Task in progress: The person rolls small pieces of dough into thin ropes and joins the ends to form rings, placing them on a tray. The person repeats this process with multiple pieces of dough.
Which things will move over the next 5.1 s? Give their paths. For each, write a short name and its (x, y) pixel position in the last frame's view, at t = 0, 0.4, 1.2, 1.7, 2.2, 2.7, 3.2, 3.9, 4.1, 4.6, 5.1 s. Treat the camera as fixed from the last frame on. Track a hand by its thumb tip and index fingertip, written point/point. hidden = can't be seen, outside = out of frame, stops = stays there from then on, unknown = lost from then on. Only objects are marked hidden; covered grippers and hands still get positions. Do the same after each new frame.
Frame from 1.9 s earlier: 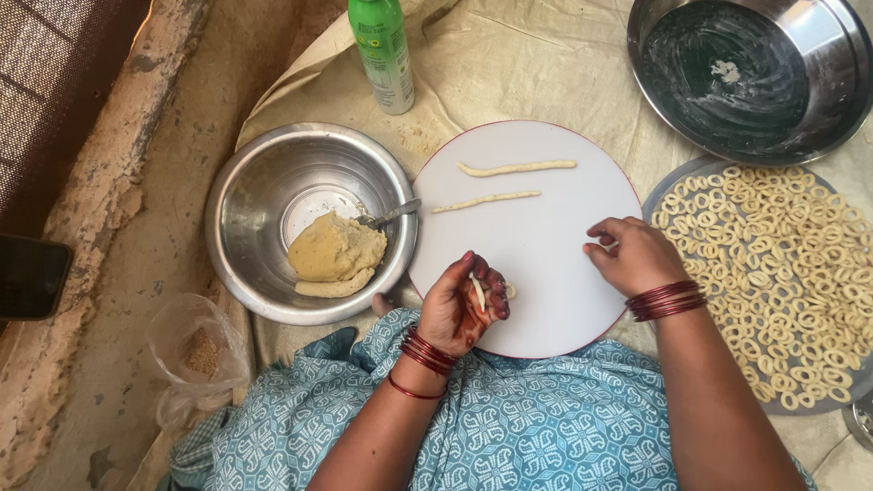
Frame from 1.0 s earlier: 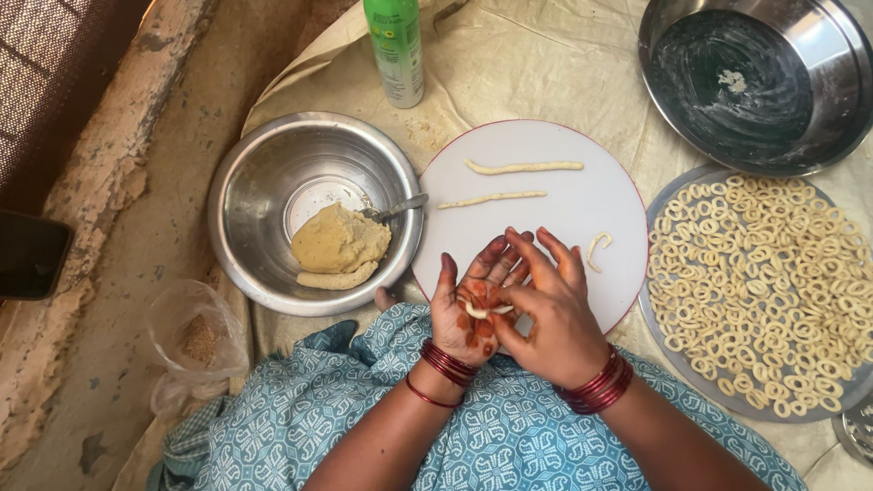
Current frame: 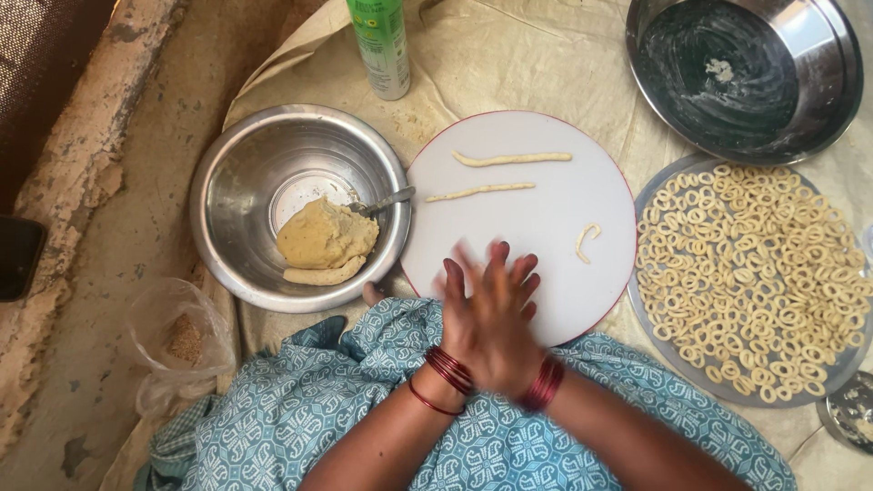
short dough piece shaped into a ring: hidden hidden (503, 294) (504, 249) (508, 258) (505, 262) (505, 257) (495, 264) stops
left hand: (449, 265)/(508, 250) (439, 267)/(504, 248) (427, 250)/(509, 234) (494, 261)/(495, 248) (494, 261)/(488, 238) (499, 275)/(503, 240) (492, 267)/(497, 254) (484, 259)/(496, 267) (486, 271)/(493, 268) (475, 262)/(487, 252) (481, 270)/(486, 268)
right hand: (464, 290)/(468, 245) (467, 288)/(465, 239) (498, 281)/(513, 269) (540, 239)/(531, 237) (529, 252)/(525, 245) (519, 268)/(512, 256) (517, 267)/(516, 242) (508, 269)/(500, 249) (507, 269)/(494, 254) (509, 268)/(501, 242) (513, 263)/(501, 237)

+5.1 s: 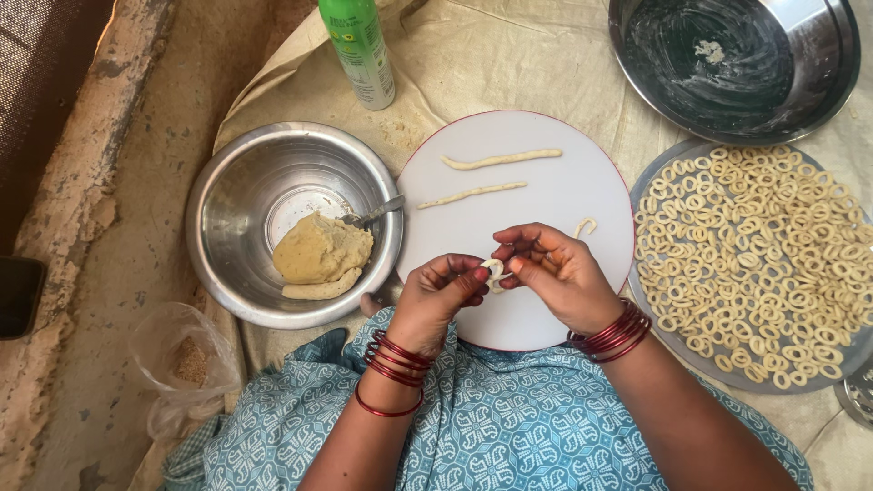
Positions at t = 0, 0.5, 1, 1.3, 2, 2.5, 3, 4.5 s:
short dough piece shaped into a ring: (494, 269) (493, 265) (489, 259) (475, 244) hidden hidden (450, 249) (448, 246)
curved dough rope shaped into a ring: (584, 228) (584, 228) (584, 228) (584, 228) (584, 228) (581, 226) (552, 224) (501, 259)
left hand: (480, 273)/(485, 270) (473, 266)/(480, 251) (480, 269)/(471, 240) (467, 257)/(466, 236) (478, 255)/(450, 229) (452, 251)/(451, 237) (441, 234)/(443, 229) (481, 253)/(500, 270)
right hand: (511, 264)/(497, 239) (507, 265)/(499, 240) (508, 259)/(501, 237) (518, 239)/(510, 227) (600, 215)/(603, 213) (568, 223)/(583, 225) (547, 226)/(552, 226) (508, 268)/(501, 255)

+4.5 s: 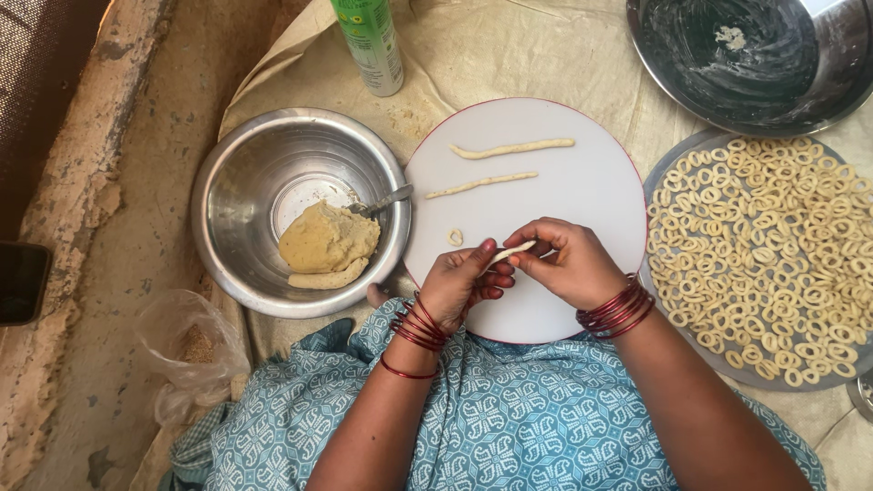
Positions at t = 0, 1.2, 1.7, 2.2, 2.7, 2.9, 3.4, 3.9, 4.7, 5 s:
curved dough rope shaped into a ring: (511, 251) (460, 281) (483, 294) (504, 305) (522, 315) (516, 312) (499, 303) (479, 293) (510, 306) (521, 311)
left hand: (488, 244)/(507, 261) (390, 239)/(474, 201) (443, 267)/(513, 235) (437, 257)/(521, 238) (454, 261)/(546, 254) (446, 268)/(514, 241) (440, 260)/(534, 241) (458, 249)/(501, 221) (467, 263)/(536, 237) (458, 271)/(514, 249)
right hand: (515, 259)/(508, 247) (477, 305)/(477, 291) (479, 240)/(543, 210) (460, 303)/(470, 232) (492, 270)/(490, 214) (470, 244)/(532, 222) (459, 292)/(456, 232) (470, 307)/(454, 240) (476, 312)/(491, 236) (505, 279)/(515, 209)

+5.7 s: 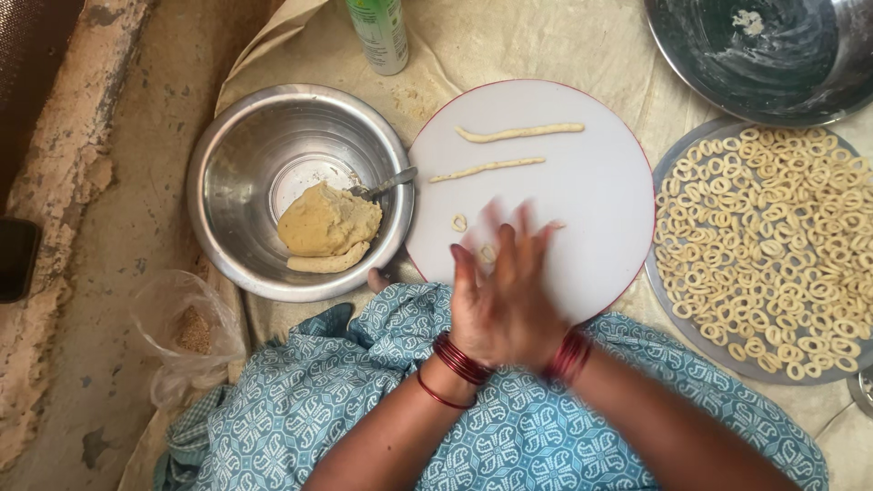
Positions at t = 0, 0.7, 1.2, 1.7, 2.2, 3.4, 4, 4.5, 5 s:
curved dough rope shaped into a ring: hidden hidden hidden (543, 265) (516, 235) (520, 246) (480, 293) (441, 277) (456, 299)
left hand: (445, 250)/(518, 228) (458, 248)/(537, 235) (454, 241)/(534, 224) (449, 230)/(555, 230) (519, 249)/(518, 232) (495, 256)/(492, 238) (436, 229)/(533, 220) (375, 230)/(467, 178) (397, 236)/(492, 190)
right hand: (493, 255)/(517, 201) (496, 278)/(501, 211) (480, 284)/(482, 220) (572, 190)/(556, 184) (535, 224)/(526, 218) (541, 241)/(537, 225) (489, 293)/(500, 274) (439, 369)/(453, 262) (438, 375)/(478, 273)

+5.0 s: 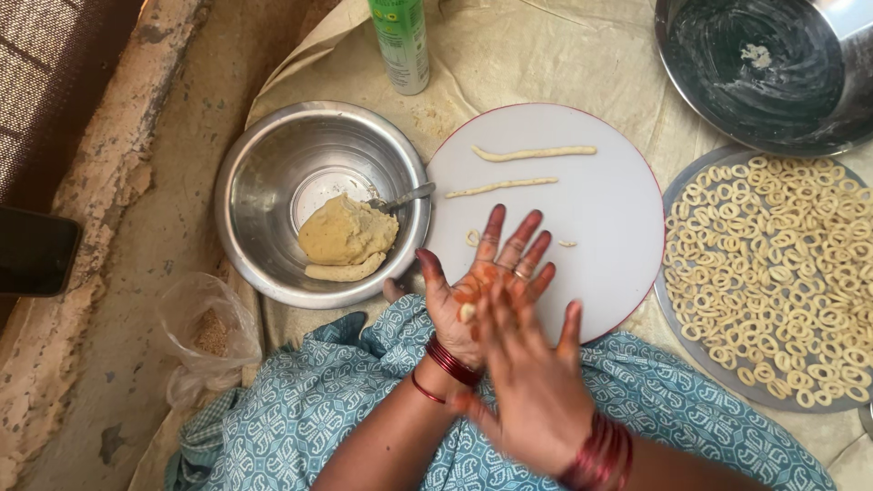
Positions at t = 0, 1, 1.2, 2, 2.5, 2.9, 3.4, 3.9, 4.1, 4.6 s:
curved dough rope shaped into a ring: (467, 312) (485, 321) (519, 275) (527, 249) (531, 257) (538, 269) (532, 280) (530, 277) (518, 268) (523, 267)
left hand: (411, 248)/(505, 207) (447, 243)/(547, 233) (494, 235)/(541, 251) (486, 246)/(489, 229) (502, 255)/(503, 236) (520, 282)/(516, 246) (529, 297)/(535, 262) (521, 288)/(527, 260) (512, 273)/(509, 265) (508, 274)/(516, 257)
right hand: (447, 386)/(490, 288) (490, 336)/(494, 313) (529, 287)/(527, 272) (555, 259)/(566, 242) (558, 260)/(569, 241) (560, 267)/(553, 243) (548, 290)/(548, 267) (549, 283)/(549, 257) (535, 290)/(540, 246) (546, 275)/(557, 232)

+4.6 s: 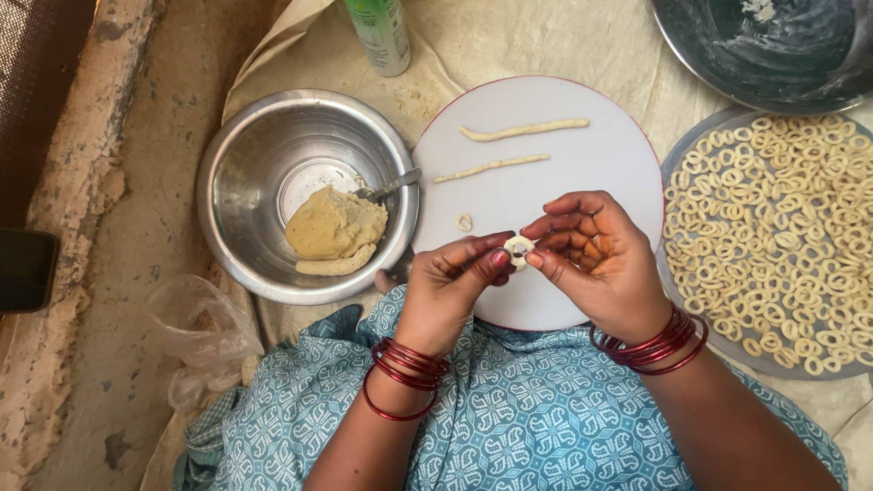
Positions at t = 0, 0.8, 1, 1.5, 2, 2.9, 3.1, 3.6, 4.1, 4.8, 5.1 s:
left hand: (503, 258)/(511, 240) (496, 253)/(518, 251) (497, 252)/(516, 255) (501, 252)/(522, 252) (509, 256)/(514, 240) (481, 234)/(508, 249) (493, 242)/(512, 245) (410, 208)/(444, 204) (386, 206)/(420, 197) (392, 206)/(423, 201) (384, 206)/(415, 196)
right hand: (541, 257)/(551, 212) (541, 248)/(549, 207) (542, 248)/(547, 205) (541, 251)/(546, 204) (533, 254)/(535, 208) (537, 244)/(538, 202) (537, 247)/(540, 204) (525, 234)/(518, 204) (574, 207)/(571, 201) (551, 224)/(554, 227) (551, 264)/(555, 262)

